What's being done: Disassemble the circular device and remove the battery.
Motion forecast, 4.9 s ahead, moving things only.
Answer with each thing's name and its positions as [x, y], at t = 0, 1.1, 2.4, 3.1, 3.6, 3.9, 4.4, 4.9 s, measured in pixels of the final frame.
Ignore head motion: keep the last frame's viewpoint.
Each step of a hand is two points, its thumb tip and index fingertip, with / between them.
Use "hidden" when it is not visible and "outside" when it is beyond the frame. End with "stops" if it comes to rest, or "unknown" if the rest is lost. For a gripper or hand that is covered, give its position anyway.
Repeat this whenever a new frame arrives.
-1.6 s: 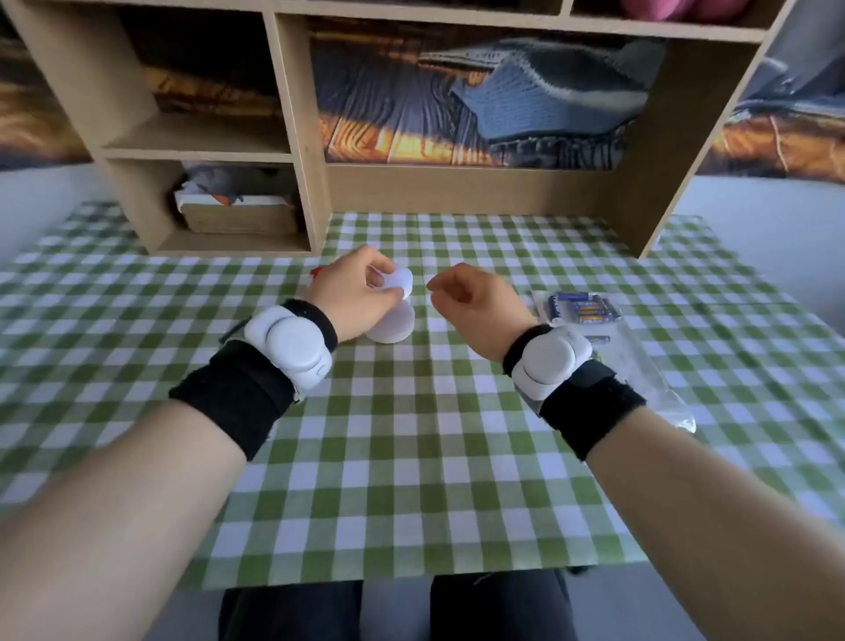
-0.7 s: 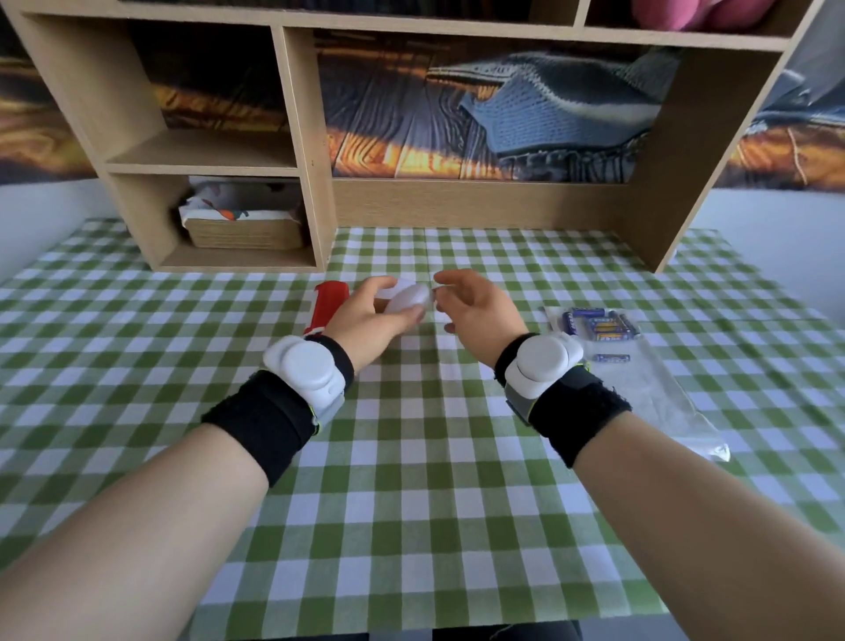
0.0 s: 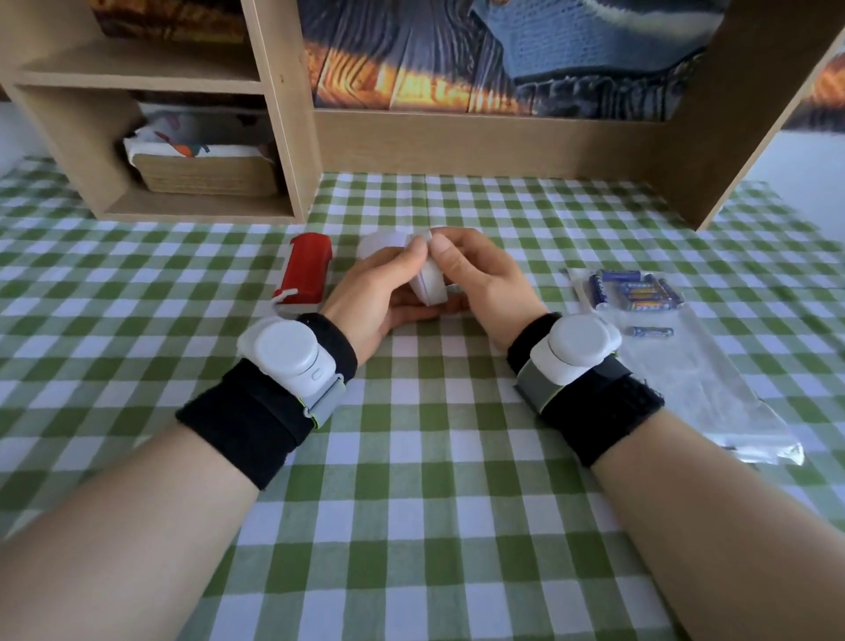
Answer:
white round puck light: [425, 271] [411, 271] [389, 260] [397, 257] [391, 263] stops
white round battery cover: [434, 268] [414, 242] hidden [440, 250] stops
blue AAA battery: hidden hidden [402, 244] [418, 256] [412, 267] [416, 267] [417, 273] [413, 274]
blue AAA battery: hidden hidden [373, 253] [396, 236] [394, 243] stops
left hand: [423, 241]/[444, 250] [409, 234]/[432, 249] [374, 236]/[419, 248] [380, 221]/[426, 247] stops
right hand: [433, 239]/[425, 239] [410, 274]/[422, 235] [436, 254]/[433, 241] [438, 271]/[418, 227] [422, 279]/[417, 247] [420, 275]/[418, 245] [419, 286]/[417, 255] [423, 280]/[409, 263]

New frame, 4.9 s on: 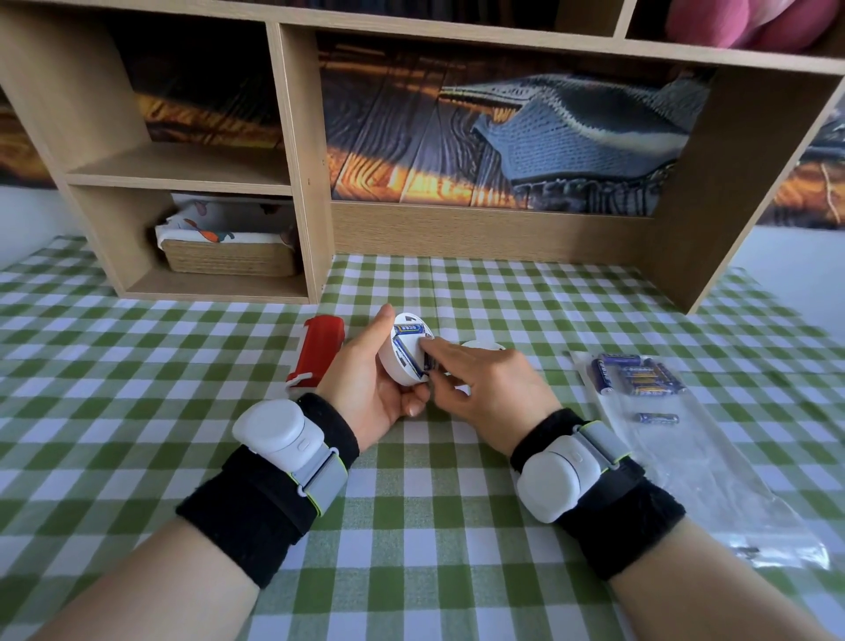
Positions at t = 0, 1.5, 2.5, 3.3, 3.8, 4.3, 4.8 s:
white round puck light: [405, 349] [403, 346] [418, 354] [372, 326] [377, 329] [418, 350] [420, 355]
blue AAA battery: [408, 361] [406, 361] [428, 360] [444, 354] [434, 379] hidden hidden
blue AAA battery: [409, 329] [399, 328] [428, 338] [360, 309] [367, 311] [422, 335] [428, 340]
left hand: [396, 306]/[436, 336] [389, 314]/[434, 330] [414, 336]/[437, 323] [337, 302]/[391, 311] [346, 304]/[398, 314] [409, 324]/[433, 326] [420, 331]/[444, 324]
right hand: [436, 365]/[422, 346] [440, 337]/[432, 323] [425, 366]/[433, 367] [454, 350]/[456, 350] [440, 380]/[427, 356] [428, 352]/[433, 329] [428, 354]/[436, 327]

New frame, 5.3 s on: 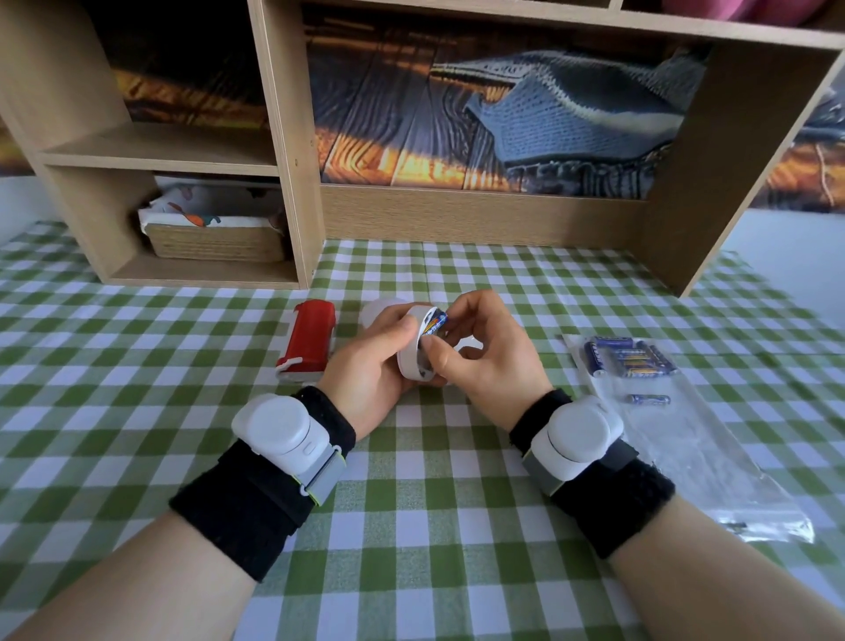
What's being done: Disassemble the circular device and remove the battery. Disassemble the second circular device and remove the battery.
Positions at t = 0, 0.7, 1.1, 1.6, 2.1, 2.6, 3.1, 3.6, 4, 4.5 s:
white round puck light: [419, 342] [353, 308] [350, 309] [410, 314] [471, 307] [539, 327] stops
white round puck light: [378, 313] [378, 313] [378, 313] [378, 313] [378, 313] [378, 313] [378, 313] [354, 309] [344, 302] [410, 329]
blue AAA battery: [434, 325] [429, 342] [420, 374] [424, 374] stops
left hand: [415, 319]/[439, 310] [325, 286]/[384, 291] [321, 284]/[382, 291] [379, 288]/[416, 297] [399, 297]/[419, 296] [381, 299]/[403, 296] [390, 298]/[400, 293] [325, 283]/[340, 272] [352, 287]/[345, 267] [424, 322]/[417, 298]
right hand: [425, 340]/[446, 322] [442, 345]/[450, 347] [434, 374]/[438, 375] [416, 359]/[444, 284] [451, 329]/[477, 281] [525, 336]/[555, 299] [510, 320]/[547, 283] [377, 333]/[391, 288] [375, 338]/[395, 285] [404, 362]/[427, 287]

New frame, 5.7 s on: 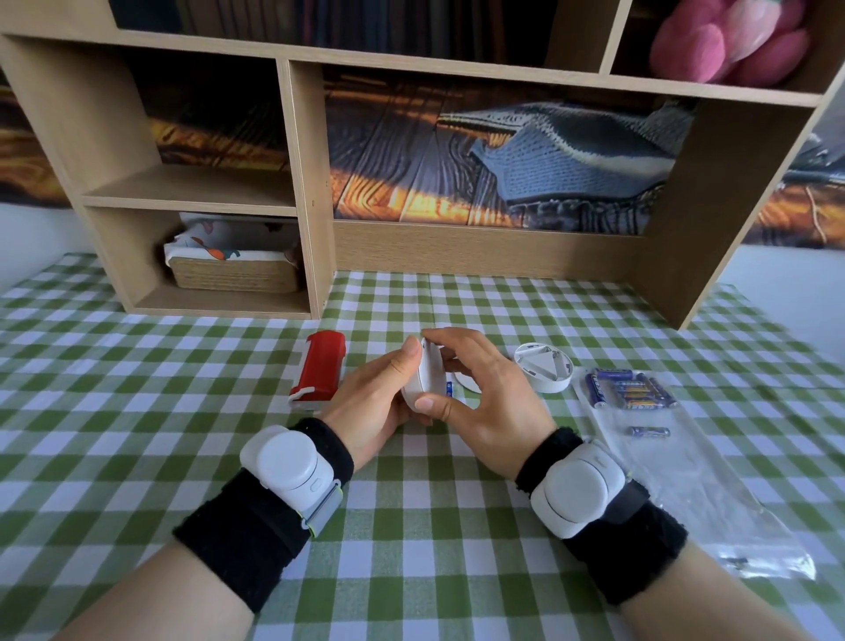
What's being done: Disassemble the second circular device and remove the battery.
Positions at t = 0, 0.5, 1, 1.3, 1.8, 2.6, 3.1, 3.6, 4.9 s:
white round puck light: [422, 375] [418, 384] [395, 360] [397, 361] [403, 369] [412, 368] [413, 372] [421, 376] [376, 348]
white round battery cover: [436, 371] [438, 380] [487, 412] [499, 423] [474, 424] stops
blue AAA battery: hidden hidden [390, 341] [390, 342] [397, 351] [411, 354] [422, 355] [432, 357] [427, 414]
blue AAA battery: hidden hidden [410, 356] [411, 356] [424, 366] [429, 363] hidden hidden [393, 339]
blue AAA battery: hidden hidden [398, 371] [398, 372] [401, 382] hidden hidden hidden [381, 362]
left hand: [416, 333]/[448, 346] [422, 341]/[447, 352] [379, 322]/[412, 340] [381, 323]/[412, 341] [370, 327]/[425, 348] [397, 340]/[419, 333] [413, 346]/[426, 337] [425, 349]/[438, 336] [343, 322]/[389, 324]
right hand: [415, 393]/[423, 334] [425, 401]/[425, 335] [477, 437]/[491, 383] [492, 452]/[489, 392] [434, 368]/[440, 329] [408, 377]/[420, 338] [413, 377]/[427, 346] [427, 368]/[437, 356] [442, 413]/[435, 405]

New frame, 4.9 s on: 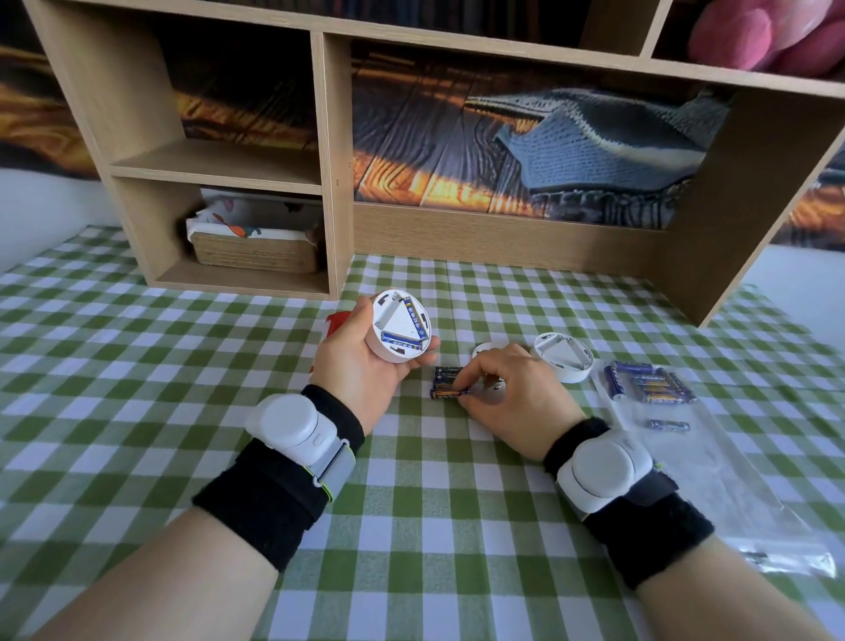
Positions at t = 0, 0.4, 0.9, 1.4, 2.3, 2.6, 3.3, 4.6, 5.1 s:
white round puck light: [399, 326] [420, 336] [431, 349] [427, 355] [418, 344] [400, 335] [401, 333] [451, 349] [446, 342]
blue AAA battery: [415, 319] [438, 331] [448, 352] [449, 361] [446, 354] [463, 347] [444, 402] stops
blue AAA battery: [401, 341] [421, 354] [429, 363] [428, 367] [420, 352] [400, 343] [394, 342] [449, 362] [449, 360]
left hand: [366, 300]/[411, 304] [399, 303]/[431, 311] [420, 300]/[450, 324] [423, 305]/[459, 344] [406, 294]/[444, 331] [380, 290]/[424, 320] [367, 295]/[425, 314] [448, 355]/[466, 312] [454, 360]/[456, 307]
right hand: [461, 395]/[455, 387] [480, 346]/[474, 346] [450, 369]/[446, 324] [450, 379]/[438, 336] [450, 361]/[441, 342] [480, 355]/[476, 351] [459, 405]/[456, 401] [454, 349]/[458, 306] [446, 354]/[456, 307]

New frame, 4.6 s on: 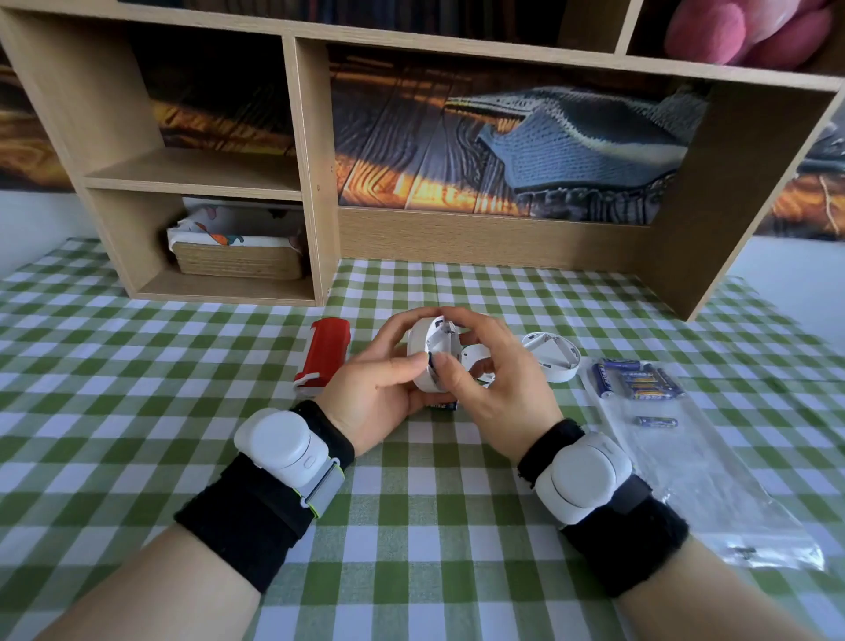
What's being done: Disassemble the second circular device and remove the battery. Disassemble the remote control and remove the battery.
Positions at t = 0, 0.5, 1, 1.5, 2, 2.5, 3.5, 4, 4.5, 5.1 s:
white round puck light: [434, 353] [429, 346] [424, 344] [406, 335] [380, 328] [392, 327] [563, 394] [572, 400] stops
blue AAA battery: [433, 366] [433, 364] [433, 363] [467, 334] [429, 409] stops
red and white remote control: [323, 353] [323, 353] [323, 353] [323, 353] [323, 353] [323, 353] [323, 353] [323, 353] [319, 340] [395, 321]
left hand: [431, 359]/[449, 315] [437, 365]/[439, 311] [429, 351]/[430, 309] [400, 324]/[416, 305] [369, 315]/[392, 304] [374, 311]/[402, 304] [413, 338]/[433, 339] [417, 348]/[426, 345] [360, 345]/[317, 308] [410, 332]/[377, 285]
right hand: [438, 353]/[441, 310] [430, 359]/[439, 310] [440, 352]/[427, 319] [470, 326]/[470, 317] [430, 413]/[430, 403] [440, 386]/[440, 377] [532, 404]/[573, 345] [539, 397]/[587, 339] [416, 347]/[425, 308] [432, 335]/[429, 309]

